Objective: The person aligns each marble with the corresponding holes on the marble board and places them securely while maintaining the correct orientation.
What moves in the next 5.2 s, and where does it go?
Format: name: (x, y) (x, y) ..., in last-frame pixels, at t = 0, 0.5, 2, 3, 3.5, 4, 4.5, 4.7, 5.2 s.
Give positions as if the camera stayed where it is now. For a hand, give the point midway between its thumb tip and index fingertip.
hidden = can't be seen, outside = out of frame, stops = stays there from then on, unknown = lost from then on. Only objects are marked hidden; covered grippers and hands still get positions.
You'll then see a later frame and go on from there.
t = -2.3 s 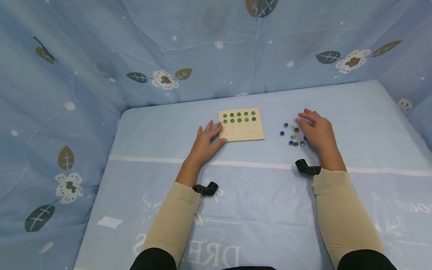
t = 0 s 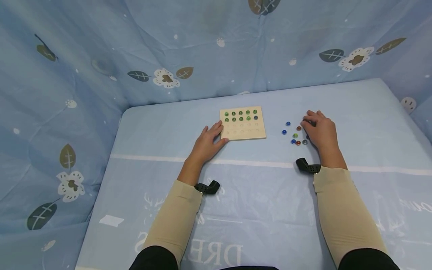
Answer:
amber marble: (304, 120) hidden hidden hidden hidden (227, 126) stops
right hand: (302, 119) (302, 119) (234, 122) (224, 127) (225, 126) (244, 119) (286, 114) (288, 119) (287, 123)

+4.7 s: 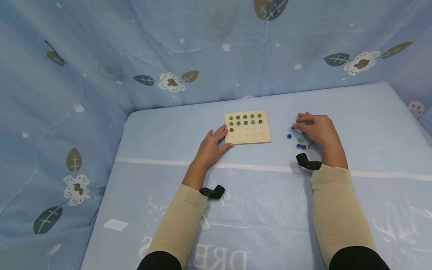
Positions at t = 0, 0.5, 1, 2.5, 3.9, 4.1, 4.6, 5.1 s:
blue marble: (293, 127) (292, 127) (292, 126) (245, 125) (231, 135) stops
right hand: (293, 123) (292, 126) (290, 127) (242, 126) (227, 135) (227, 135) (229, 133) (240, 129)

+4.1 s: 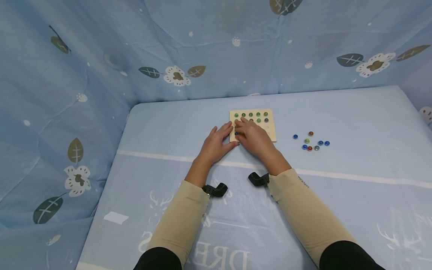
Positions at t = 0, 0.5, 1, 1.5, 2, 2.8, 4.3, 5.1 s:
blue marble: (295, 137) (295, 137) (295, 137) (295, 137) (295, 137) (295, 134) (254, 122) (244, 127)
right hand: (233, 133) (235, 131) (247, 127) (276, 120) (295, 129) (292, 135) (250, 123) (241, 127)

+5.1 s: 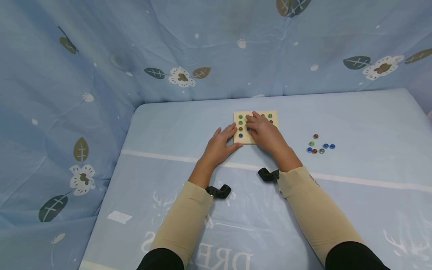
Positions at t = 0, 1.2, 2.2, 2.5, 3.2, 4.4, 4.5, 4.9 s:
amber marble: (316, 136) (316, 136) (316, 136) (316, 135) (316, 135) (265, 126) (259, 128) (249, 135)
right hand: (245, 129) (271, 123) (313, 130) (314, 133) (313, 133) (262, 126) (257, 129) (247, 135)

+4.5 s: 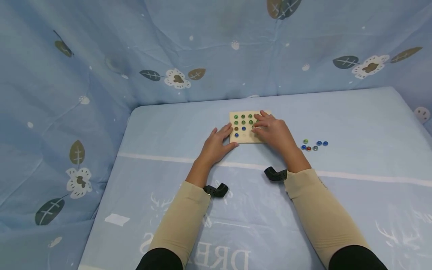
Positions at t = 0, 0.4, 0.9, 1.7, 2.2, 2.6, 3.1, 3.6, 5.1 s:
amber marble: (254, 127) (244, 134) stops
green marble: (306, 141) (306, 141) (306, 141) (306, 141) (306, 141) (306, 141) (306, 139) (301, 136) (251, 128)
right hand: (252, 128) (242, 134) (242, 136) (242, 137) (266, 128) (296, 133) (303, 139) (298, 136) (249, 129)

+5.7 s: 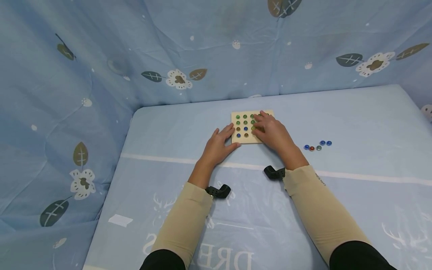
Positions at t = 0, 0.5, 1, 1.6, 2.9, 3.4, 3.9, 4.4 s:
blue marble: (306, 147) (306, 147) hidden hidden (294, 127) (258, 131) (254, 134) (254, 134)
right hand: (250, 130) (254, 127) (279, 129) (302, 144) (291, 128) (256, 132) (251, 134) (251, 135)

